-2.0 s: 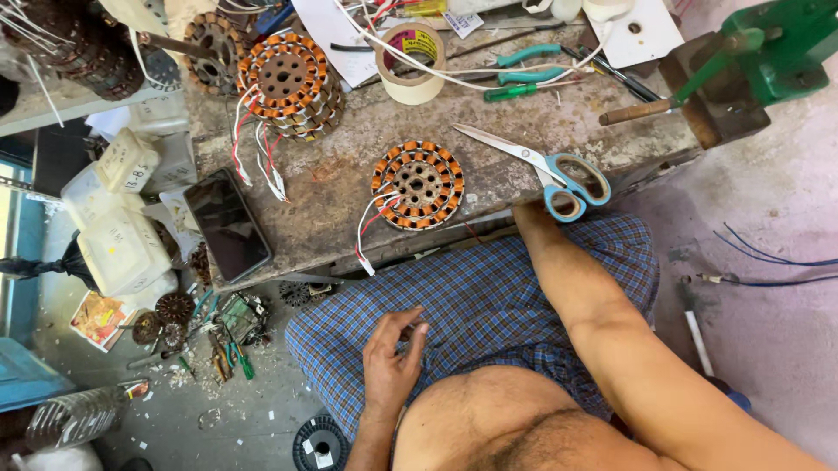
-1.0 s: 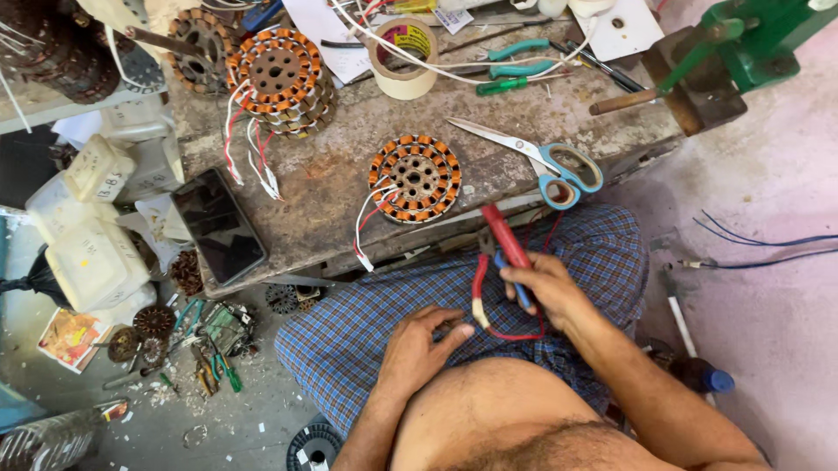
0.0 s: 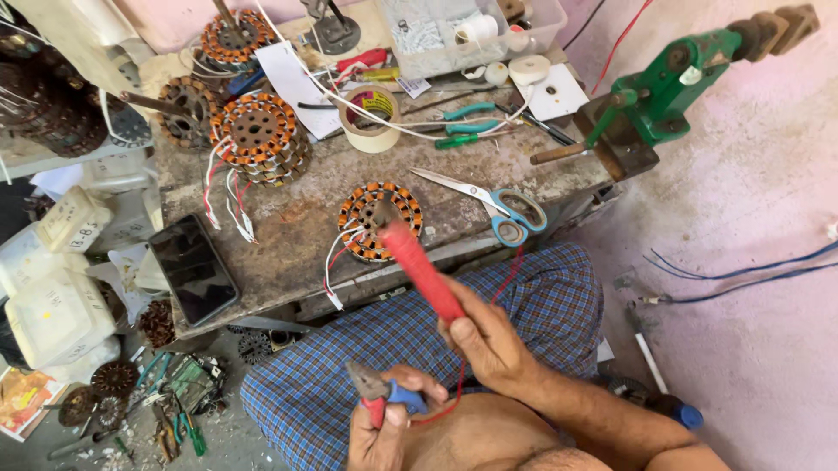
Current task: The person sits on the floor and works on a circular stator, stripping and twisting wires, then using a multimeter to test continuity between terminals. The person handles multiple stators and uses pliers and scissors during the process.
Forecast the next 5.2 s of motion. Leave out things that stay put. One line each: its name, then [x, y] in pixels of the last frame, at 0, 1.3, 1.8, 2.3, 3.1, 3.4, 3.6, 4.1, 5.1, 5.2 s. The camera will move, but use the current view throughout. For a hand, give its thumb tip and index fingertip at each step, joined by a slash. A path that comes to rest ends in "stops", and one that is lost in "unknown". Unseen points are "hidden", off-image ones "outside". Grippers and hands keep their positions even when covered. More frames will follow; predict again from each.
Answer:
red-handled electrode probe: [419, 268] [313, 372] [317, 358] [307, 347] [420, 330] [472, 297] [482, 297] [483, 308] [427, 282] [423, 284]
red and blue pliers: [377, 392] [326, 388] [339, 378] [322, 371] [347, 353] [350, 357] [360, 359] stops
left hand: [400, 404]/[419, 380] [337, 402]/[355, 375] [331, 381]/[358, 352] [328, 381]/[349, 364] [358, 368]/[376, 355] [356, 375]/[373, 355] [365, 378]/[389, 364] [369, 376]/[395, 369] [370, 377]/[393, 383] [371, 377]/[393, 382]

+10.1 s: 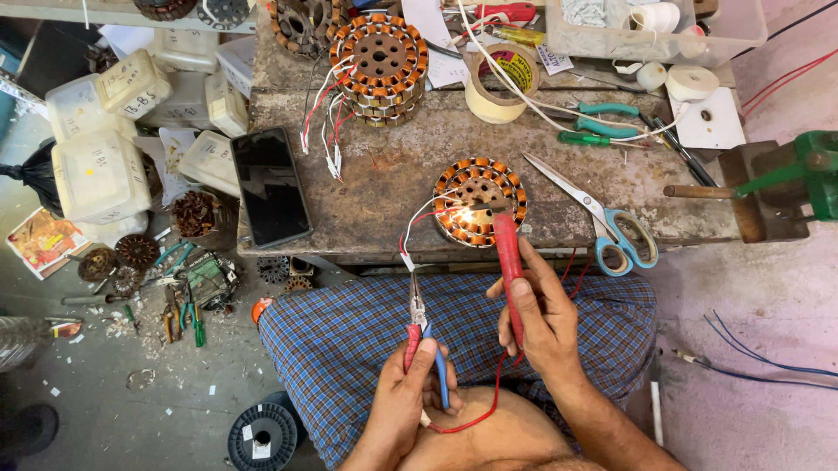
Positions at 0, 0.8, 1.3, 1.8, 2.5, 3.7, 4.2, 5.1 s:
red-handled electrode probe: [509, 267] [512, 267] [509, 268] [515, 268] [515, 261] [513, 265] [516, 250] [506, 244]
right hand: [520, 286]/[522, 242] [522, 287]/[524, 243] [520, 286]/[522, 241] [524, 286]/[524, 242] [524, 279]/[526, 235] [522, 286]/[523, 241] [526, 265]/[528, 221] [519, 256]/[518, 215]

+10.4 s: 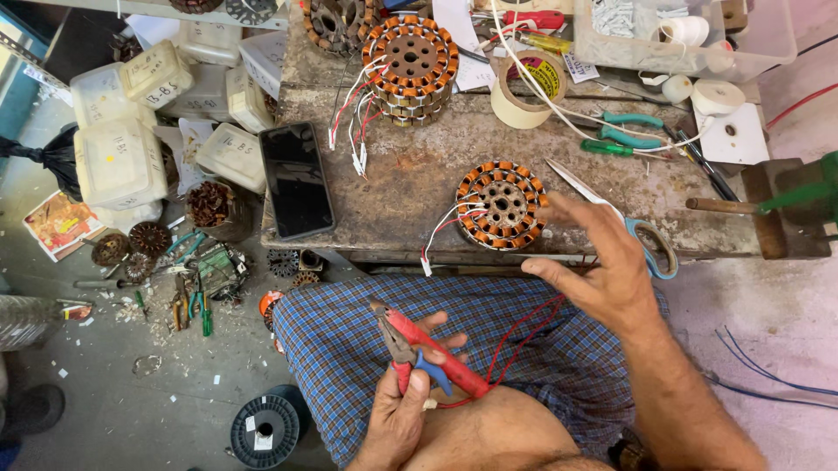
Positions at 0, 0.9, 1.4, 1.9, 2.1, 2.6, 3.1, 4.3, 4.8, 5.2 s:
red-handled electrode probe: [429, 351] [431, 352] [429, 359] [430, 366] [430, 365] [435, 359] [418, 346] [421, 357] [426, 352] [482, 318]
copper-wound stator with leads: [501, 204] [500, 209] [497, 209] [502, 181] [517, 163] [557, 148] stops
copper-wound stator with leads: [410, 56] [410, 56] [410, 56] [410, 56] [410, 56] [410, 56] [402, 53] [473, 206] stops
left hand: [418, 372]/[444, 357] [417, 373]/[442, 358] [414, 380]/[438, 364] [417, 387]/[437, 365] [414, 388]/[437, 367] [421, 377]/[445, 360] [406, 363]/[426, 350] [411, 382]/[434, 363] [421, 377]/[442, 359] [420, 358]/[427, 344]
right hand: [527, 270]/[554, 199] [499, 278]/[516, 146] [495, 269]/[523, 140] [486, 232]/[536, 126] [493, 212]/[554, 111] [520, 192]/[606, 84] [407, 122]/outside [458, 273]/[452, 151] [477, 374]/[475, 331] [497, 373]/[487, 311]

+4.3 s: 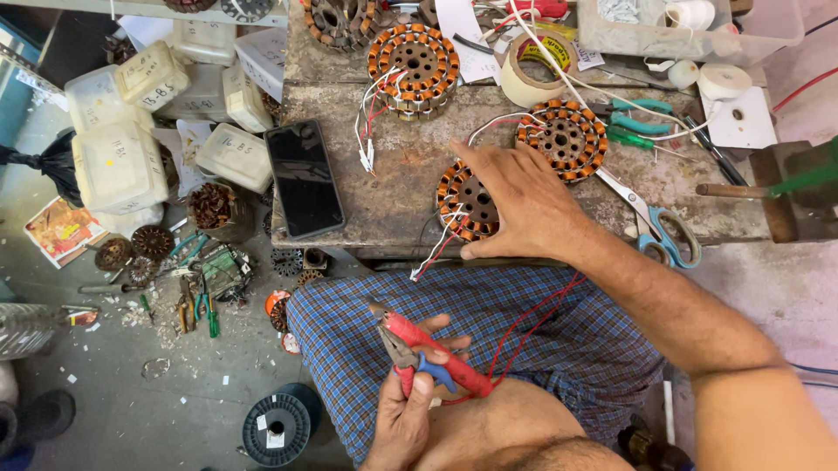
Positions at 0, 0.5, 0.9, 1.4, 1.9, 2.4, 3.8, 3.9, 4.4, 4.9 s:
red-handled electrode probe: [432, 351] [437, 345] [491, 311] [564, 294] [559, 304] [561, 293] [525, 249] stops
red and blue pliers: [407, 361] [417, 357] [416, 344] [414, 329] [429, 322] [426, 313] [402, 302] stops
left hand: [423, 376]/[445, 357] [433, 370]/[453, 352] [430, 353]/[437, 338] [426, 340]/[445, 334] [440, 335]/[459, 334] [438, 330]/[456, 331] [415, 314]/[425, 317] stops
right hand: [467, 266]/[458, 144] [489, 366]/[485, 324] [508, 365]/[496, 304] [553, 328]/[541, 300] [551, 336]/[541, 309] [553, 324]/[543, 294] [536, 272]/[530, 228] stops

